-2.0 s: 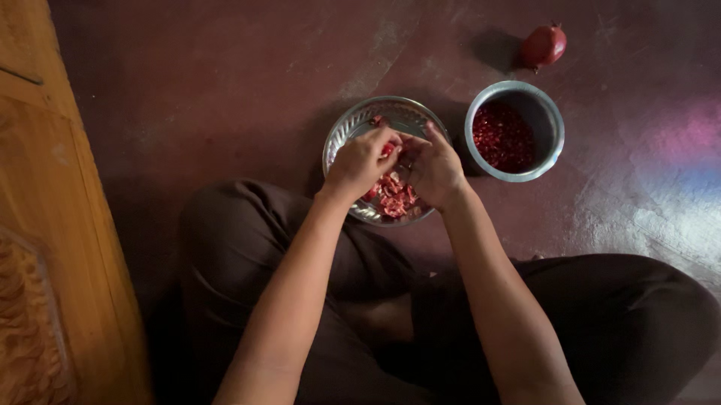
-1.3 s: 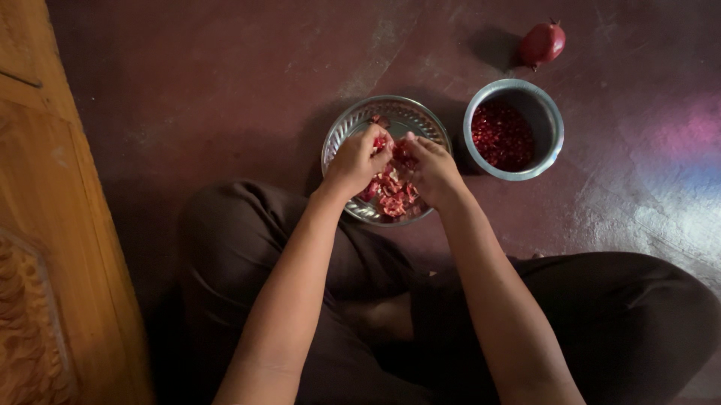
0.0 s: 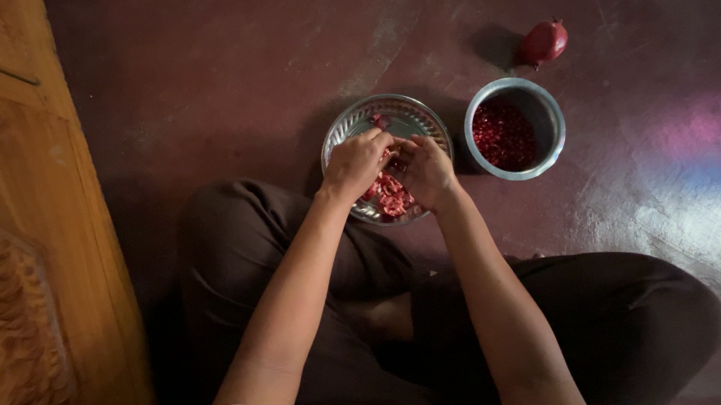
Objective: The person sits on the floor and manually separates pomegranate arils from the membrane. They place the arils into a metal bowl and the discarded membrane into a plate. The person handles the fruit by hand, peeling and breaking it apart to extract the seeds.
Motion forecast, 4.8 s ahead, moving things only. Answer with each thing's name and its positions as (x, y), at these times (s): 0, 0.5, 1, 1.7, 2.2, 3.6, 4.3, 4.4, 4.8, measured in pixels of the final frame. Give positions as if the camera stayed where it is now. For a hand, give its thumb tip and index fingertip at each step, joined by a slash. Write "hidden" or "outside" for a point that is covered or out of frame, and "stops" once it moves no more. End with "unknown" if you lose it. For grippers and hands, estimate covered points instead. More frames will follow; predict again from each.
pomegranate piece with rind: (386, 154) (372, 140) (373, 140) (363, 145) (359, 141) (359, 142) (357, 143) (357, 142) (354, 135)
handful of red arils: (399, 164) (400, 156) (400, 159) (401, 148) (404, 148) (412, 144) hidden hidden hidden
left hand: (390, 150)/(388, 143) (394, 138)/(393, 140) (394, 138)/(390, 143) (377, 147)/(370, 137) (369, 141)/(357, 129) (369, 137)/(363, 135) (371, 146)/(364, 137) (369, 144)/(363, 137) (369, 133)/(368, 133)
right hand: (417, 139)/(385, 142) (410, 138)/(395, 137) (404, 140)/(396, 138) (425, 134)/(395, 130) (425, 131)/(395, 131) (434, 131)/(407, 132) (588, 97)/(547, 84) (560, 94)/(541, 81) (404, 161)/(402, 152)

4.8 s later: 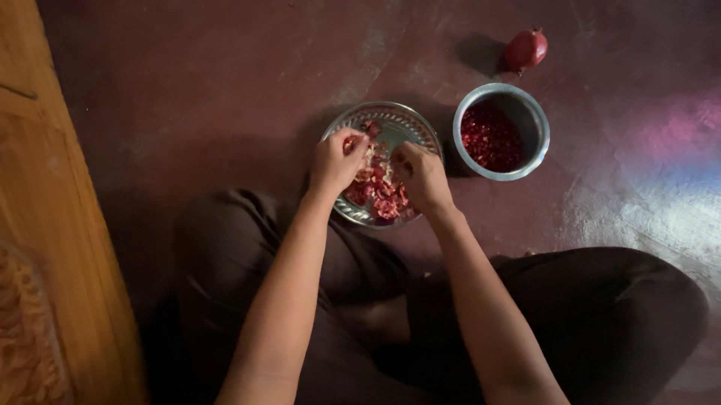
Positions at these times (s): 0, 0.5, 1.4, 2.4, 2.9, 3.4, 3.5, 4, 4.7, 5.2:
pomegranate piece with rind: (350, 143) (368, 146) (379, 149) (374, 145) (382, 150) (383, 151) (382, 151) (383, 150) (385, 151) (358, 144)
left hand: (365, 141)/(365, 141) (358, 135)/(377, 134) (398, 150)/(389, 141) (387, 139)/(388, 144) (383, 136)/(380, 149) (384, 138)/(382, 150) (384, 137)/(381, 149) (380, 139)/(379, 147) (382, 140)/(381, 151) (379, 135)/(376, 142)
right hand: (399, 167)/(398, 158) (409, 140)/(402, 129) (401, 155)/(397, 138) (391, 148)/(394, 143) (409, 144)/(397, 144) (397, 144)/(394, 145) (396, 149)/(395, 148) (401, 144)/(393, 144) (399, 156)/(396, 150) (413, 146)/(396, 152)

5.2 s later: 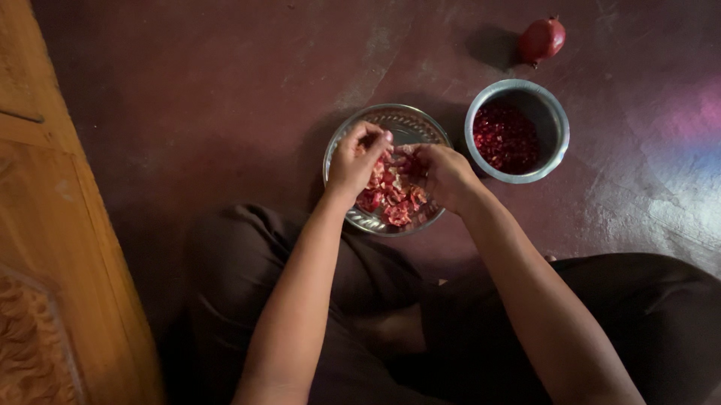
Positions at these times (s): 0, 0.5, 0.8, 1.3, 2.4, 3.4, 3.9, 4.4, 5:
pomegranate piece with rind: (367, 147) (381, 156) (373, 153) (368, 151) (372, 153) (376, 152) (374, 151) (372, 153) (369, 146)
handful of red arils: (413, 166) (412, 172) (414, 168) (519, 115) hidden hidden hidden hidden hidden
left hand: (388, 137)/(385, 144) (398, 159)/(394, 151) (391, 152)/(386, 148) (386, 151)/(377, 147) (392, 155)/(384, 153) (396, 156)/(387, 154) (393, 153)/(386, 151) (391, 155)/(383, 153) (389, 148)/(380, 150)
right hand: (424, 146)/(406, 153) (409, 155)/(398, 156) (413, 151)/(397, 158) (527, 96)/(504, 105) (493, 150)/(506, 140) (521, 135)/(518, 123) (420, 165)/(411, 150) (500, 125)/(496, 109) (495, 132)/(497, 118)

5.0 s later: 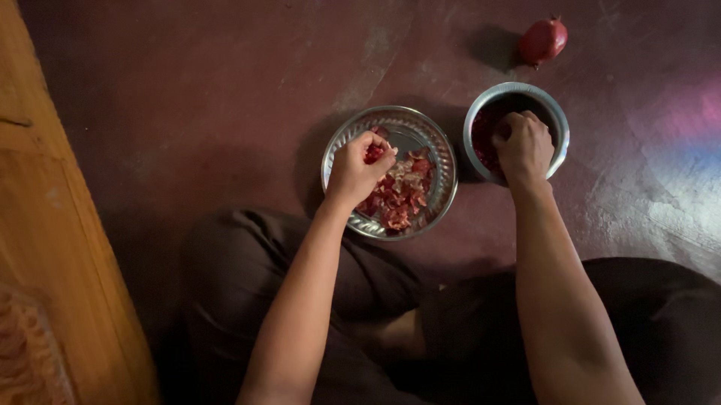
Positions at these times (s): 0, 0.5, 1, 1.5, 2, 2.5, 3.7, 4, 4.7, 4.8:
left hand: (396, 154)/(386, 156) (374, 132)/(372, 138) (368, 131)/(369, 137) (367, 128)/(368, 134) (367, 128)/(369, 133) (368, 130)/(368, 133) (381, 131)/(380, 141) (382, 130)/(380, 138) (383, 139)/(384, 145) (387, 140)/(389, 144)
right hand: (500, 136)/(503, 122) (490, 114)/(492, 108) (430, 152)/(422, 145) (423, 156)/(417, 154) (426, 153)/(422, 153) (470, 122)/(468, 114) (516, 135)/(505, 128) (518, 125)/(515, 127) (413, 170)/(411, 162) (415, 166)/(413, 157)

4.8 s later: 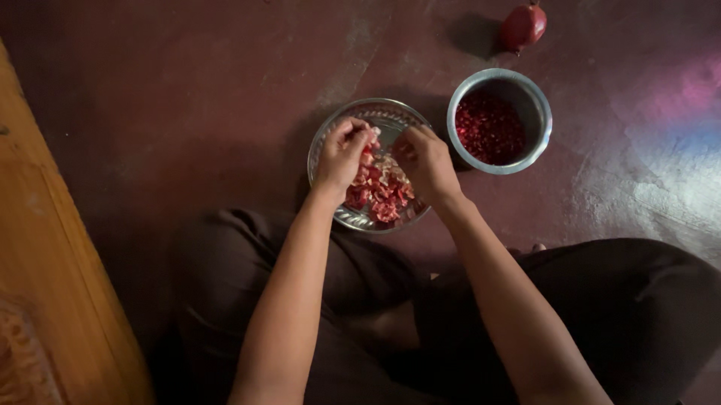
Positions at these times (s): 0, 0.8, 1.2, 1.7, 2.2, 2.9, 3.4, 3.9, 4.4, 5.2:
pomegranate piece with rind: (368, 143) (369, 150) (375, 149) (382, 147) (381, 153) (385, 146) (393, 145) (382, 147) (373, 141) (376, 141)
left hand: (369, 131)/(371, 136) (366, 132)/(375, 140) (357, 131)/(383, 132) (370, 138)/(384, 134) (370, 144)/(384, 150) (381, 151)/(388, 141) (394, 157)/(393, 133) (385, 146)/(382, 137) (377, 141)/(375, 139) (380, 145)/(375, 140)
right hand: (398, 156)/(396, 148) (403, 153)/(398, 145) (410, 150)/(408, 136) (398, 134)/(398, 123) (390, 154)/(387, 134) (392, 150)/(387, 132) (402, 144)/(393, 127) (405, 138)/(386, 134) (396, 142)/(382, 135) (397, 142)/(383, 126)

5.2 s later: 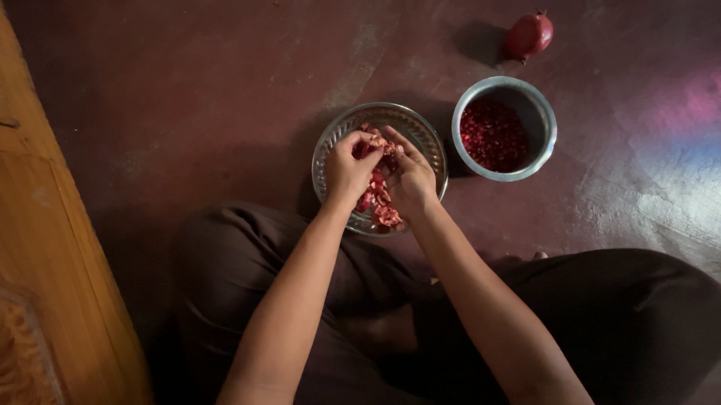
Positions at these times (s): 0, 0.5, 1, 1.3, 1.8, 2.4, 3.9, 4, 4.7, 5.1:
right hand: (400, 145)/(386, 128) (387, 147)/(385, 136) (394, 151)/(391, 139) (387, 151)/(390, 137) (400, 149)/(394, 145) (402, 150)/(397, 143) (393, 150)/(390, 146) (393, 150)/(391, 147) (387, 152)/(389, 148) (387, 151)/(388, 149)

